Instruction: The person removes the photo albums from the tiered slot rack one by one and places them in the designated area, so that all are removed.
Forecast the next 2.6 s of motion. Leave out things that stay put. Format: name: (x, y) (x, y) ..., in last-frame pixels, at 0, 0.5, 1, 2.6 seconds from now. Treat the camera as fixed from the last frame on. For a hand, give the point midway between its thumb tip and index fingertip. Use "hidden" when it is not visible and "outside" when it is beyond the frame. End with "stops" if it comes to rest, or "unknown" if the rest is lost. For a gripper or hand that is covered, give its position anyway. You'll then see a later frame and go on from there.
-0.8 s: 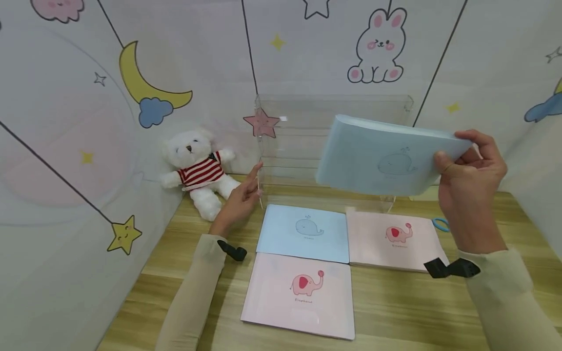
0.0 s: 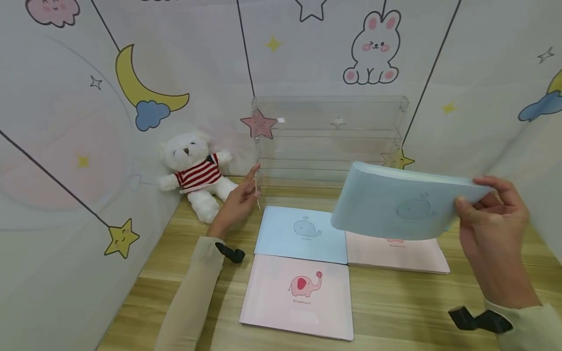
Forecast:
light blue whale photo album: (406, 203) (413, 231) (419, 258) (414, 306)
right hand: (454, 186) (464, 207) (468, 231) (430, 273)

